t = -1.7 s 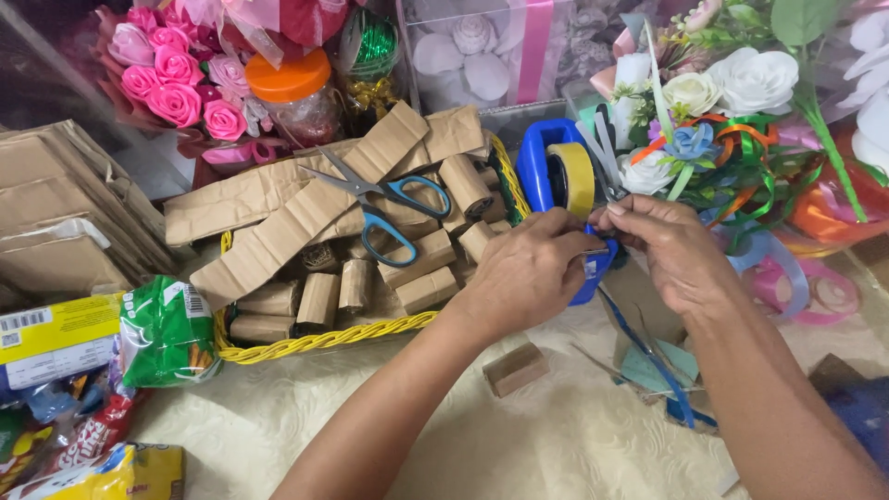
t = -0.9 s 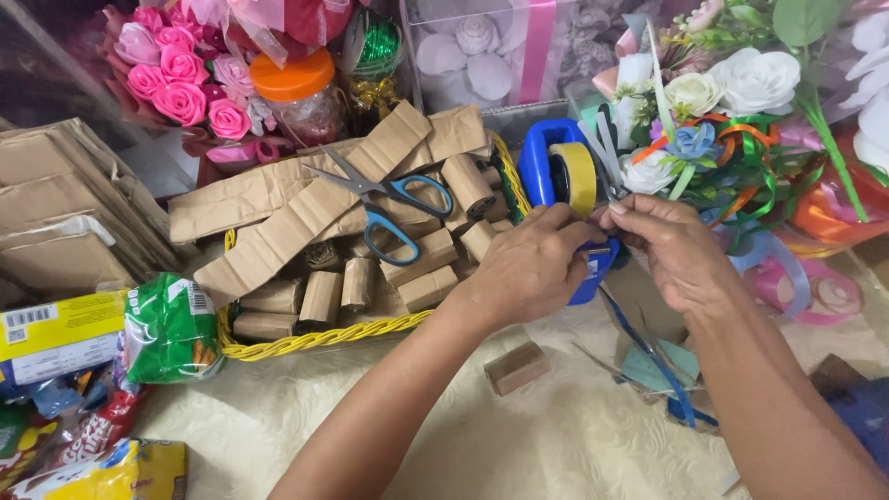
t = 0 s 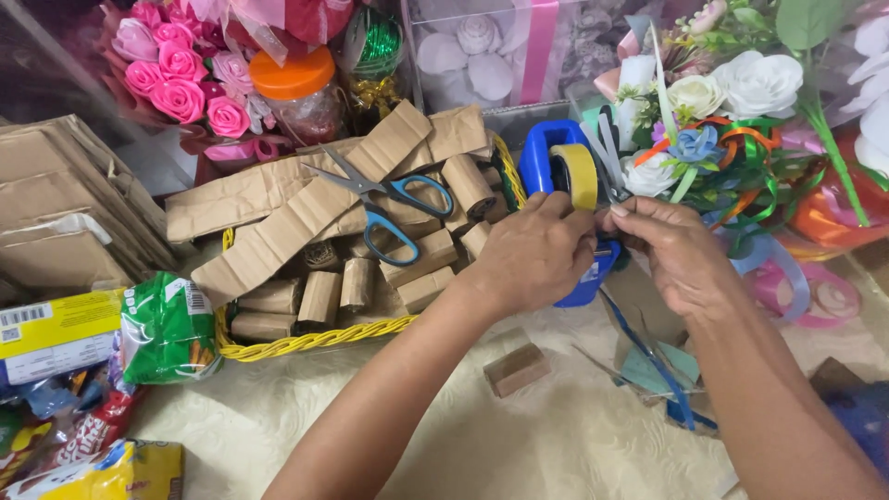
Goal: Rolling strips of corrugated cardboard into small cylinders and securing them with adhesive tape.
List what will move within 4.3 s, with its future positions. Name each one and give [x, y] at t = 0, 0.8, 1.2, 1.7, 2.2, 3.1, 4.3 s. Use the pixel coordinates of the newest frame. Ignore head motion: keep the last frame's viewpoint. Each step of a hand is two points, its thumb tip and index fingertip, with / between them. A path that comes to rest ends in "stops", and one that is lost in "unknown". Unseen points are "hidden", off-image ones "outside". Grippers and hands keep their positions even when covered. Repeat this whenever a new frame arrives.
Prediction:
left hand: [590, 239]/[586, 229] [572, 271]/[574, 233] [574, 274]/[576, 232] [569, 272]/[584, 233] [570, 272]/[585, 235] [575, 261]/[587, 254] [621, 319]/[614, 308]
right hand: [614, 214]/[610, 223] [613, 226]/[609, 239] [618, 255]/[609, 267] [614, 267]/[604, 277] [612, 274]/[602, 282] [602, 273]/[593, 288] [632, 282]/[625, 319]

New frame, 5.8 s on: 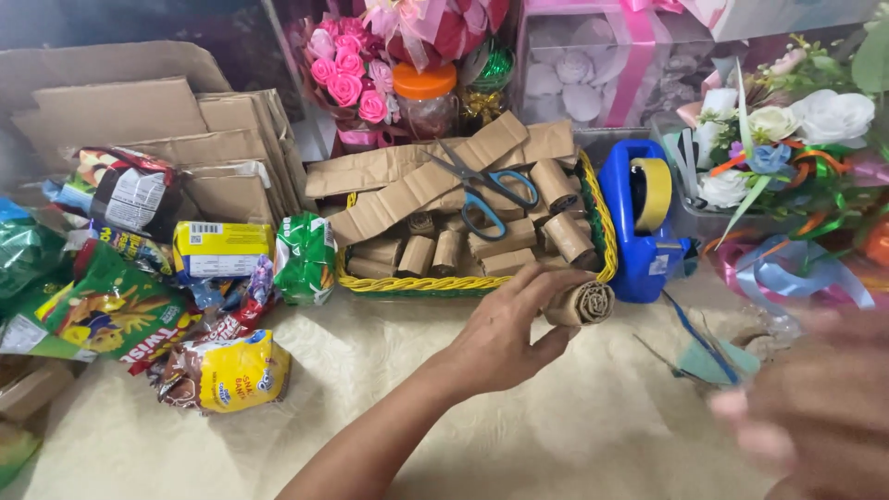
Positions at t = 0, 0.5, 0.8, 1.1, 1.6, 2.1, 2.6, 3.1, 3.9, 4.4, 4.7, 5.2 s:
small rolled cardboard cylinder: [581, 304] [546, 281] [527, 267] [537, 277] [547, 291] [539, 289] [545, 296] [533, 287] [538, 288] [539, 284] [530, 278] [521, 287]
left hand: [569, 331]/[588, 276] [548, 314]/[544, 261] [536, 299]/[526, 254] [544, 314]/[537, 262] [541, 309]/[550, 266] [530, 294]/[544, 262] [535, 299]/[550, 266] [517, 275]/[550, 277] [522, 278]/[557, 275] [543, 300]/[553, 255] [536, 295]/[538, 257] [511, 273]/[538, 279]

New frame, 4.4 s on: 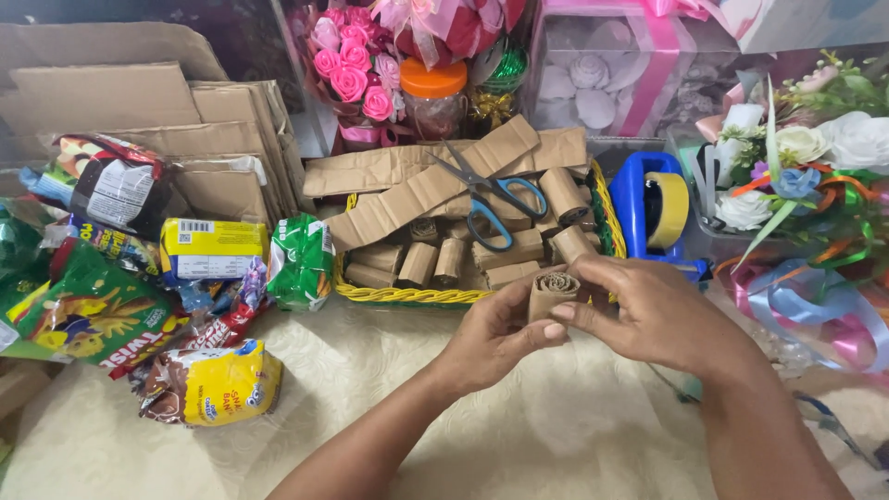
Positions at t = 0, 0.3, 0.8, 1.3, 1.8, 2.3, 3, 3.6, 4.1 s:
small rolled cardboard cylinder: [553, 301] [542, 294] [533, 304] [531, 298] [531, 305] [552, 315] [560, 304] stops
left hand: [559, 322]/[568, 271] [549, 313]/[552, 271] [524, 290]/[551, 296] [526, 299]/[551, 313] [556, 330]/[547, 291] [570, 356]/[559, 291] [556, 333]/[557, 281] stops
right hand: [559, 311]/[572, 297] [589, 290]/[569, 277] [574, 305]/[565, 289] [579, 303]/[565, 286] [575, 304]/[560, 277] [551, 318]/[546, 283] [686, 231]/[674, 223] [714, 267]/[680, 300] [682, 278]/[664, 289]

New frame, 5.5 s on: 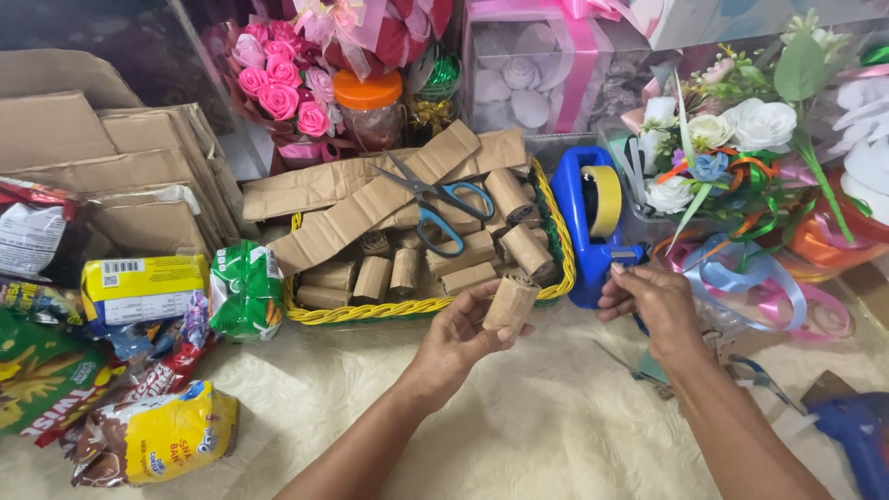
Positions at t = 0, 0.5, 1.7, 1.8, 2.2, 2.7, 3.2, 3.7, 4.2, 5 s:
small rolled cardboard cylinder: [510, 307] [509, 305] [524, 283] [522, 286] [504, 288] [501, 286] [510, 297] [481, 314] [529, 269] hidden
left hand: [512, 332]/[508, 285] [512, 331]/[508, 284] [499, 311]/[506, 272] [514, 322]/[505, 273] [499, 307]/[490, 278] [490, 304]/[485, 273] [482, 297]/[501, 277] [471, 300]/[495, 285] [457, 305]/[499, 298] [491, 340]/[502, 343]
right hand: [609, 269]/[603, 285] [606, 274]/[603, 296] [528, 316]/[557, 347] [525, 317]/[553, 344] [504, 320]/[517, 345] [501, 318]/[533, 329] [510, 323]/[507, 242] [482, 342]/[460, 285] [525, 287]/[519, 237] [435, 318]/[427, 286]

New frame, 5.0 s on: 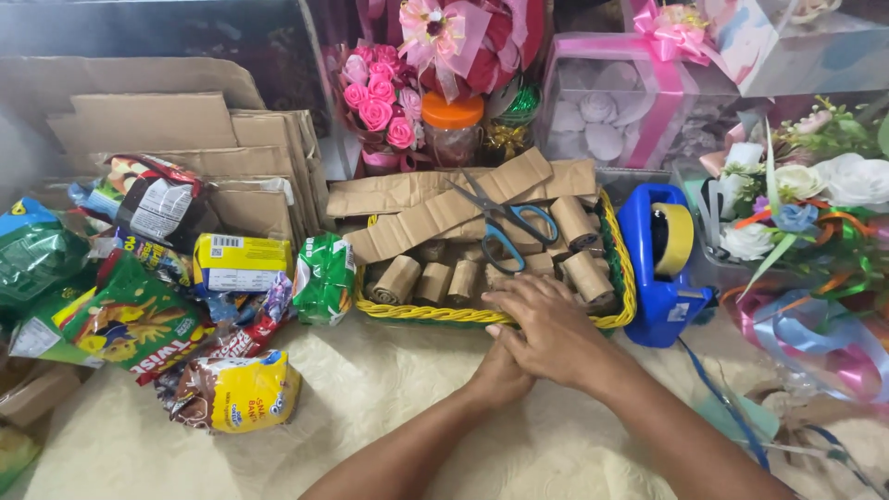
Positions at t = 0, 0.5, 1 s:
blue-handled scissors: [497, 217] [496, 213] [516, 192]
long creased cardboard strip: [449, 208] [449, 208] [447, 189]
left hand: [539, 362]/[551, 367] [481, 265]/[476, 242] [424, 208]/[414, 187]
right hand: [491, 330]/[486, 299] [507, 264]/[506, 222] [527, 215]/[533, 187]

